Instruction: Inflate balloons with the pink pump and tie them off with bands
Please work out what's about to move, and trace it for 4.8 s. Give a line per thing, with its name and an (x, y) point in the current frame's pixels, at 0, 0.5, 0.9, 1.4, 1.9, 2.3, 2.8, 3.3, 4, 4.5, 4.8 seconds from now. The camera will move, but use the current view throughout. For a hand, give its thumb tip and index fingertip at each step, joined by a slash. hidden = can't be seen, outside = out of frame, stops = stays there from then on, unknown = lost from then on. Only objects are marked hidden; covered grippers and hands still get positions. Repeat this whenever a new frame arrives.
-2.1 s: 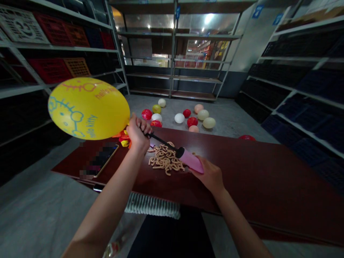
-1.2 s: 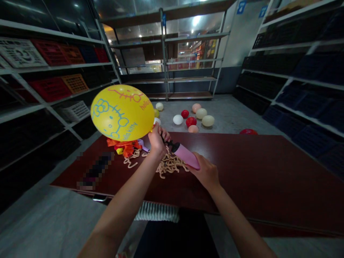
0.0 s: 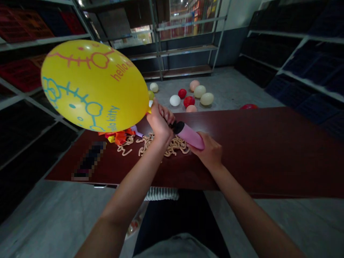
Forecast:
yellow Hello Kitty balloon: (95, 86) (87, 110) (27, 131) (13, 96) (110, 87) (71, 110) (42, 150) (79, 89) (57, 104) (40, 147) (46, 95)
pink hand pump: (187, 133) (180, 137) (169, 145) (178, 140) (187, 134) (176, 140) (169, 148) (185, 137) (176, 140) (170, 147) (179, 138)
left hand: (155, 97)/(160, 114) (144, 102)/(149, 120) (100, 118)/(105, 132) (112, 98)/(121, 115) (161, 102)/(166, 118) (132, 108)/(137, 123) (100, 125)/(102, 136) (137, 98)/(145, 115) (128, 106)/(132, 121) (98, 118)/(103, 133) (105, 98)/(116, 113)
right hand: (189, 143)/(195, 133) (187, 144)/(192, 136) (182, 150)/(185, 139) (185, 147)/(191, 138) (189, 143)/(195, 135) (183, 147)/(188, 138) (180, 152)/(183, 142) (188, 145)/(194, 136) (183, 148)/(188, 137) (180, 152)/(184, 141) (185, 147)/(191, 137)

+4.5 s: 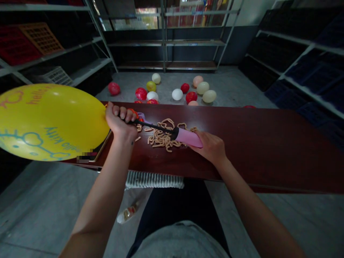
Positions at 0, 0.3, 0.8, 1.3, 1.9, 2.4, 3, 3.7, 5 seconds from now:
yellow Hello Kitty balloon: (53, 122) (66, 61) (141, 38) (67, 78) (55, 88) (145, 32) (51, 71) (49, 66) (25, 97)
pink hand pump: (183, 136) (194, 128) (205, 124) (191, 130) (192, 130) (205, 125) (192, 130) (195, 129) (185, 135)
left hand: (112, 99)/(117, 115) (124, 77)/(135, 94) (189, 79)/(190, 100) (141, 81)/(146, 100) (115, 78)/(128, 96) (188, 81)/(191, 100) (140, 80)/(146, 100) (121, 75)/(133, 94) (113, 89)/(118, 107)
right hand: (190, 143)/(194, 133) (195, 138)/(202, 129) (200, 133)/(208, 126) (193, 139)/(200, 129) (192, 139)/(200, 129) (199, 134)/(208, 127) (193, 139)/(200, 129) (195, 138)/(202, 129) (190, 142)/(195, 130)

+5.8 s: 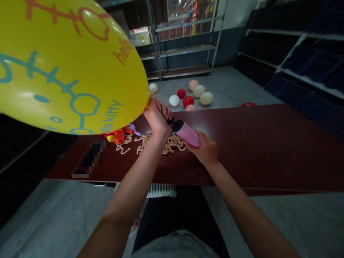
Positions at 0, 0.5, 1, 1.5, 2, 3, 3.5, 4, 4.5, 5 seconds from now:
yellow Hello Kitty balloon: (71, 66) (87, 112) (22, 132) (45, 127) (123, 73) (41, 139) (30, 115) (92, 104) (45, 117) (18, 141)
pink hand pump: (185, 132) (179, 136) (169, 145) (176, 141) (188, 134) (169, 144) (182, 136) (188, 134) (172, 142) (170, 144)
left hand: (149, 92)/(155, 109) (147, 106)/(152, 119) (103, 117)/(107, 129) (116, 107)/(122, 119) (166, 100)/(167, 114) (105, 117)/(108, 128) (125, 102)/(135, 116) (159, 103)/(164, 119) (120, 113)/(124, 127) (102, 118)/(107, 130)
right hand: (186, 141)/(193, 133) (182, 145)/(189, 135) (180, 150)/(184, 139) (185, 146)/(190, 138) (189, 141)/(195, 134) (180, 149)/(182, 138) (188, 142)/(193, 135) (188, 140)/(195, 134) (181, 147)/(185, 138) (180, 149)/(185, 139)

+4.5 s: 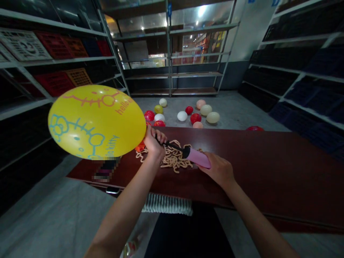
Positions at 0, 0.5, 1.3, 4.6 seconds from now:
yellow Hello Kitty balloon: (97, 122) (74, 139) (141, 109) (194, 119)
pink hand pump: (194, 156) (193, 157) (199, 152) (154, 156)
left hand: (150, 124)/(154, 136) (135, 126)/(139, 138) (179, 127)/(180, 138) unknown
right hand: (199, 162)/(203, 153) (198, 163)/(202, 155) (202, 160)/(205, 149) (194, 148)/(191, 148)

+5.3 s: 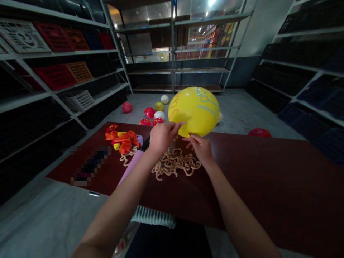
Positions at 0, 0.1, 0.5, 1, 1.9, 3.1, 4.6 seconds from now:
yellow Hello Kitty balloon: (194, 112) (202, 115) (205, 114) (196, 115) (184, 119) (170, 107) (213, 87)
tan curved band: hidden hidden hidden (170, 137) (188, 129) hidden (189, 114)
left hand: (182, 125)/(175, 137) (180, 128)/(177, 137) (179, 151)/(177, 150) (167, 125)/(171, 138) (188, 148)/(191, 134) (191, 112)/(196, 104) (186, 89)/(191, 96)
right hand: (188, 136)/(185, 137) (193, 135)/(190, 136) (198, 130)/(194, 134) (190, 133)/(187, 136) (181, 144)/(179, 147) (192, 96)/(182, 99) (188, 112)/(189, 121)

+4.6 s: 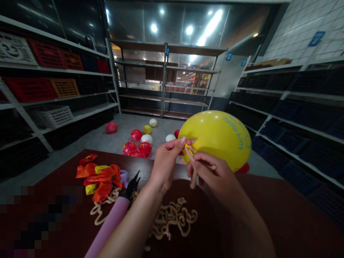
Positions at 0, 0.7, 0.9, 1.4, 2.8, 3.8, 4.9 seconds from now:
yellow Hello Kitty balloon: (216, 140) (208, 128) (203, 130) (206, 142) (204, 130) (195, 126) (186, 126)
tan curved band: (192, 163) (210, 169) (206, 160) (190, 151) (215, 149) (211, 140) (194, 149)
left hand: (189, 138)/(192, 142) (198, 155)/(201, 151) (200, 160)/(200, 157) (188, 140)/(183, 145) (202, 153)/(210, 149) (202, 151)/(208, 146) (190, 146)/(190, 151)
right hand: (191, 161)/(191, 171) (202, 155)/(208, 168) (204, 151)/(207, 168) (194, 159)/(194, 158) (202, 147)/(198, 151) (204, 145)/(199, 147) (194, 155)/(187, 152)

